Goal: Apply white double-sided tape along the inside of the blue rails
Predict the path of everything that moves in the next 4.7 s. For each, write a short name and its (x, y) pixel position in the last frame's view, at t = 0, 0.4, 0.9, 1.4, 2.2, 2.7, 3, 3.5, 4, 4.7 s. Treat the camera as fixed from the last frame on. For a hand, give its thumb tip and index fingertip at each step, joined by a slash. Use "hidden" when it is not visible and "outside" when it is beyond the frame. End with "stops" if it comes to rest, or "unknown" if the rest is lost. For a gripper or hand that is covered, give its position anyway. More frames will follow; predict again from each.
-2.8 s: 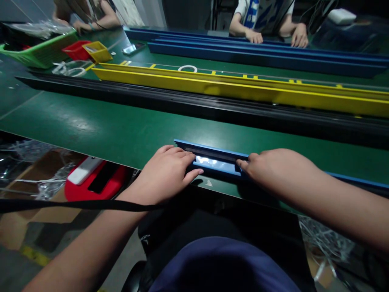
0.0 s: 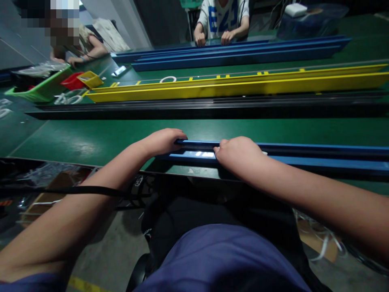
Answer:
blue channel rail: (298, 157) (300, 159) (302, 160) (307, 163) (306, 159) (317, 159) (327, 157) (333, 156) (342, 158) (338, 159)
left hand: (182, 146)/(185, 145) (189, 146)/(191, 145) (202, 146)/(204, 145) (202, 146)/(204, 143) (201, 146)/(204, 143) (200, 146)/(203, 143) (200, 147)/(202, 143) (201, 147)/(202, 144) (213, 148)/(213, 146) (235, 148)/(236, 147)
right hand: (228, 154)/(222, 153) (227, 154)/(223, 154) (226, 153)/(222, 154) (266, 151)/(240, 149) (286, 151)/(259, 149) (278, 152)/(260, 152) (275, 154)/(262, 152) (272, 154)/(263, 155) stops

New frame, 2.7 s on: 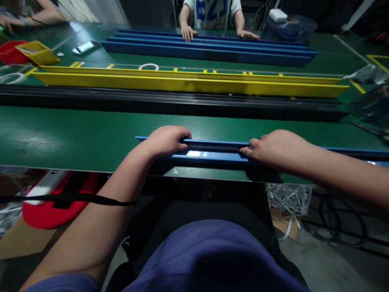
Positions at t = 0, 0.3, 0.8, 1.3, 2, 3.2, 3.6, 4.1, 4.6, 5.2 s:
blue channel rail: (292, 159) (299, 158) (304, 157) (310, 158) (307, 159) (338, 167) (307, 165) (308, 162) (311, 161) (294, 159)
left hand: (185, 145)/(188, 141) (185, 145)/(187, 142) (186, 146)/(187, 143) (199, 147)/(199, 145) (220, 147)/(222, 146) (234, 148)/(236, 142) (233, 147)/(236, 142) (235, 150)/(236, 143) stops
right hand: (259, 152)/(244, 151) (257, 153)/(245, 152) (255, 154)/(246, 154) (254, 155)/(246, 155) (254, 155)/(246, 156) (281, 146)/(276, 138) (279, 142)/(280, 144) (278, 143)/(276, 146) stops

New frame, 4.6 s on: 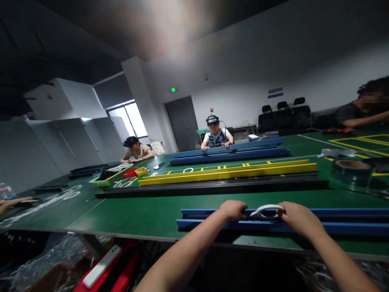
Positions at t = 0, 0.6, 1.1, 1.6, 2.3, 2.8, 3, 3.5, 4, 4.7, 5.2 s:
blue channel rail: (310, 221) (294, 221) (291, 221) (281, 222) (252, 224) (251, 225) (238, 231) (229, 231) (247, 224) (253, 224) (252, 223)
white double-sided tape roll: (270, 212) (272, 211) (274, 210) (269, 212) (221, 219) (262, 214) hidden hidden hidden hidden hidden
left hand: (247, 219)/(246, 212) (246, 217)/(246, 210) (246, 217)/(247, 212) (242, 217)/(242, 215) (188, 219)/(192, 216) (188, 218)/(191, 216) (188, 218)/(190, 217) (191, 218)/(189, 217) (189, 220)/(191, 216) (195, 220)/(197, 217) (199, 220)/(199, 220)
right hand: (276, 208)/(279, 214) (276, 208)/(281, 212) (278, 208)/(282, 211) (274, 208)/(277, 211) (223, 221)/(219, 223) (258, 210)/(264, 218) (280, 210)/(292, 217) (291, 216)/(297, 208) (290, 218)/(303, 219) (290, 219)/(300, 219) (289, 217)/(298, 218)

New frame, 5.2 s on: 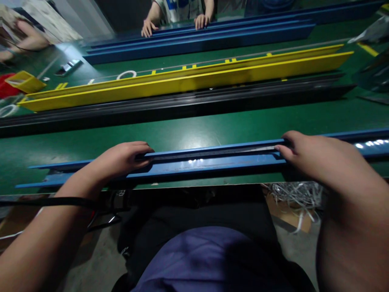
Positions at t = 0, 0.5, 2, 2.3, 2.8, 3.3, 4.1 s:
blue channel rail: (226, 157) (227, 156) (225, 157) (222, 158) (221, 157) (228, 156) (212, 161)
left hand: (150, 161)/(152, 158) (159, 159)/(157, 157) (183, 157)/(182, 153) (190, 156)/(191, 152) (208, 154)/(212, 147) (222, 152)/(220, 149) (224, 149)/(221, 149)

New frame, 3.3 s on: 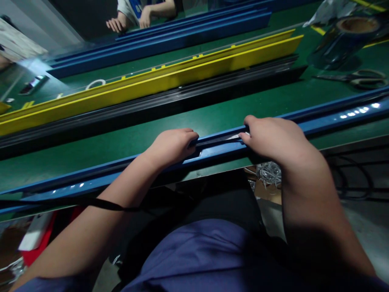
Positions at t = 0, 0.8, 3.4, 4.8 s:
blue channel rail: (199, 150) (184, 158) hidden (149, 165)
right hand: (242, 134)/(249, 129) (244, 136)/(248, 125) (345, 108)/(350, 104) (344, 104)/(353, 101)

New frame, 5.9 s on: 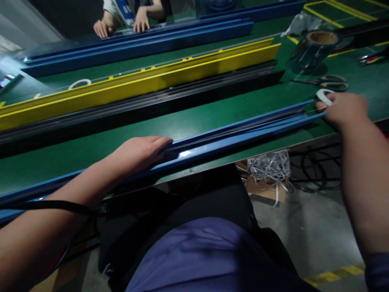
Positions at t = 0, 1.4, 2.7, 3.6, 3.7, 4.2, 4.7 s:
blue channel rail: (137, 165) (155, 156) (161, 152) (118, 172) (119, 172) (128, 170) (131, 164)
left hand: (162, 153)/(169, 145) (192, 142)/(194, 137) (210, 136)/(210, 133) (169, 150)/(179, 137) (172, 149)/(185, 134) (185, 146)/(185, 140) (200, 141)/(214, 130)

